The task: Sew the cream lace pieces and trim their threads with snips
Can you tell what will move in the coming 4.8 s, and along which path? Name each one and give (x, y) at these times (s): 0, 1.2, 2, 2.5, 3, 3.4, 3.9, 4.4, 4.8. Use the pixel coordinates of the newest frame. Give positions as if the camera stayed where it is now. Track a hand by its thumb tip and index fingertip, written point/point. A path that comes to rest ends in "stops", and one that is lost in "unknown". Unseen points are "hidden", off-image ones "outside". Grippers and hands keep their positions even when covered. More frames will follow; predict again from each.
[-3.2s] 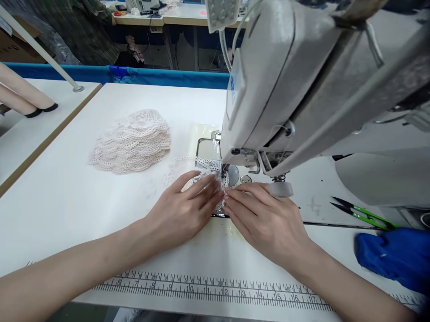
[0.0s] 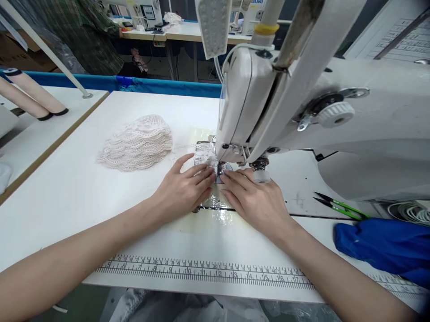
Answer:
single cream lace piece: (207, 163) (177, 223) outside outside hidden outside (70, 273) (106, 83) (122, 140)
left hand: (211, 185)/(219, 178) (164, 201)/(164, 215) outside unknown
right hand: (226, 186)/(224, 178) (198, 233)/(199, 223) outside/(164, 309) outside unknown

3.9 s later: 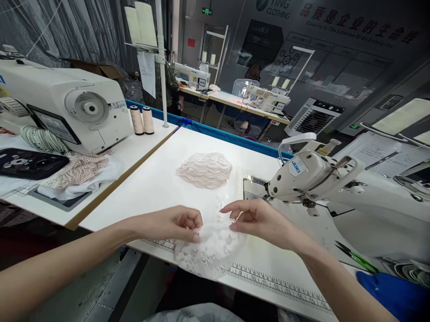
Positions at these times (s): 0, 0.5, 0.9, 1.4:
single cream lace piece: (212, 243) (222, 136) (212, 166) (209, 164)
left hand: (203, 235)/(196, 233) (212, 136)/(209, 136) (205, 163)/(203, 164) (191, 163)/(193, 156)
right hand: (229, 222)/(222, 216) (232, 143)/(232, 146) (230, 169)/(224, 167) (218, 147)/(213, 147)

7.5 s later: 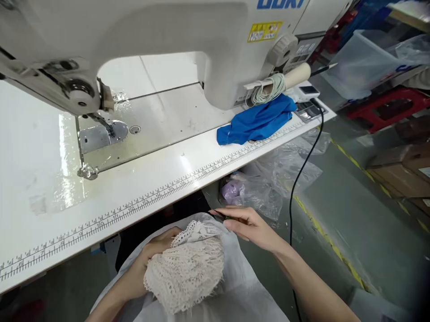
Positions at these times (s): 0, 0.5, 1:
green and black thread snips: (220, 216) (211, 227) (211, 229)
left hand: (180, 261)/(193, 253) (184, 256)/(198, 244) (188, 261)/(201, 251)
right hand: (223, 221)/(209, 211) (213, 229)/(199, 221) (214, 230)/(199, 226)

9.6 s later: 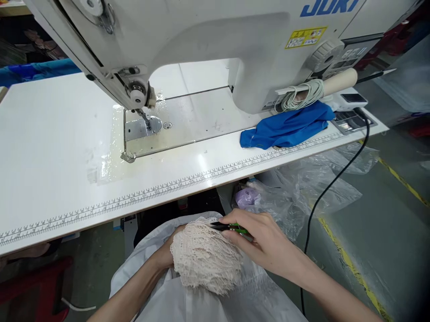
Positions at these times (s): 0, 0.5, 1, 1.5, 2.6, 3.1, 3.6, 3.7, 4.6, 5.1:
stack of cream lace pieces: (206, 256) (207, 255) (207, 256) (206, 256) (205, 249) (204, 247) (203, 246) stops
left hand: (205, 236)/(208, 235) (205, 238)/(201, 239) (206, 238)/(212, 230) (206, 237)/(212, 231) (206, 231)/(214, 224) unknown

